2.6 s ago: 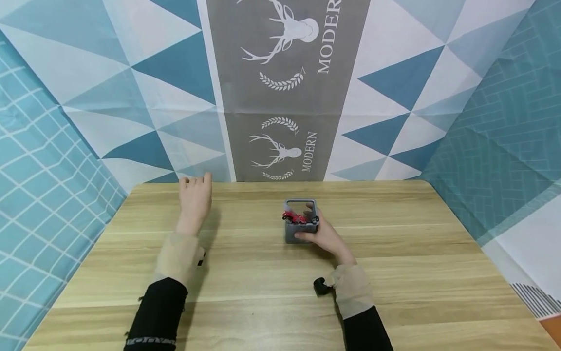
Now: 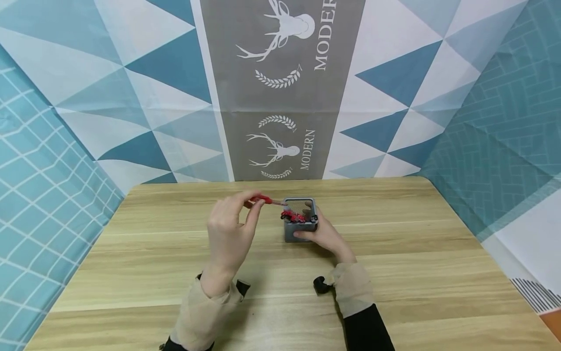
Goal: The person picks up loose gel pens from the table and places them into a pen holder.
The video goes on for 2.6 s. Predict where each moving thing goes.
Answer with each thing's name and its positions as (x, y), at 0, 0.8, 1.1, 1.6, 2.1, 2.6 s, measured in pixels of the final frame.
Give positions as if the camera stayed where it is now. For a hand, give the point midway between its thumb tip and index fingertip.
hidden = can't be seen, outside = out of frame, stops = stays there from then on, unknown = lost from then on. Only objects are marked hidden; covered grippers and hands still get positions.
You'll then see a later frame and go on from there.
red gel pen: (267, 201) (287, 210) (292, 213) (292, 212) (296, 215) (298, 217)
left hand: (256, 196) (278, 205) (282, 208) (283, 208) (290, 214) (291, 215)

